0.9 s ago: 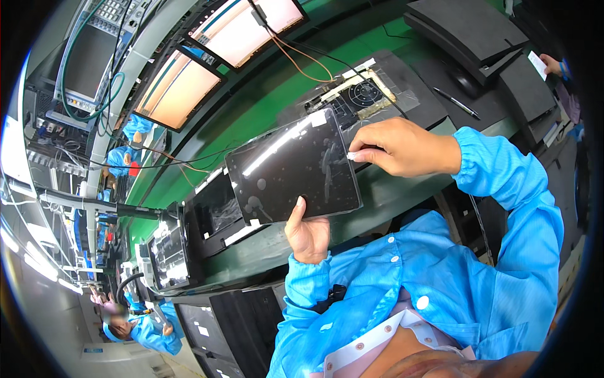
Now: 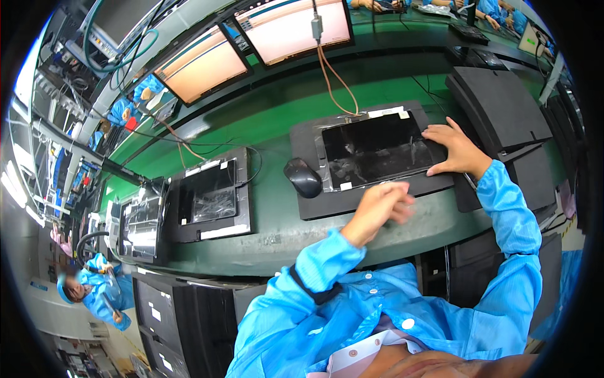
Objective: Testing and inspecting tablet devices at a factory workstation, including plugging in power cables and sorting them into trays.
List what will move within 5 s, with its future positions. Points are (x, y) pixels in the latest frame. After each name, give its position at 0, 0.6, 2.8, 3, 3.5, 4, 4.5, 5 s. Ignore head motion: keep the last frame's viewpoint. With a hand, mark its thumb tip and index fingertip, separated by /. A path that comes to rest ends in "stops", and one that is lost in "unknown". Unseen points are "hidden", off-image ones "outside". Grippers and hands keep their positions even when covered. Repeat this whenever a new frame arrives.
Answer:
black pen: (464, 174) (462, 169) (140, 357) (142, 356) (129, 308) (135, 301) (166, 299) (199, 237)
black foam tray holding two tablets: (179, 333) (179, 333) (177, 345) (178, 343) (169, 345) (168, 343) (167, 341) (196, 340)
left hand: (404, 190)/(408, 193) (368, 183)/(336, 149) (222, 322)/(204, 319) (223, 321)/(210, 319) (221, 323)/(202, 319) (224, 323)/(205, 319) outside outside
right hand: (432, 175)/(425, 134) (468, 173)/(475, 170) (154, 347)/(160, 346) (156, 347)/(162, 346) (141, 293)/(147, 293) (148, 289)/(155, 289) (182, 276)/(173, 270) (227, 246)/(217, 244)

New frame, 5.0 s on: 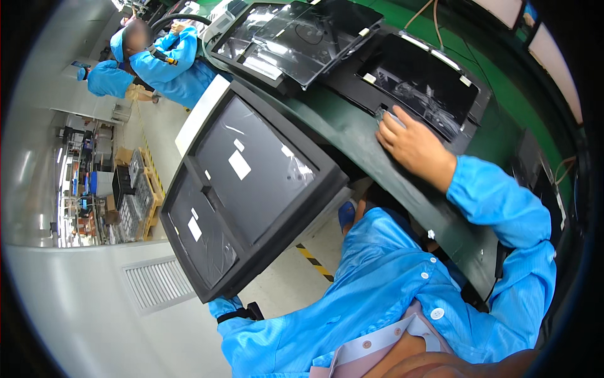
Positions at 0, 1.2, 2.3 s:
black foam tray holding two tablets: (231, 189) (279, 192) (232, 145)
left hand: (195, 260)/(204, 252) (210, 248)/(219, 242) (181, 203)/(189, 199)
right hand: (394, 147)/(381, 131) (294, 87)/(299, 106) (236, 73)/(241, 79)

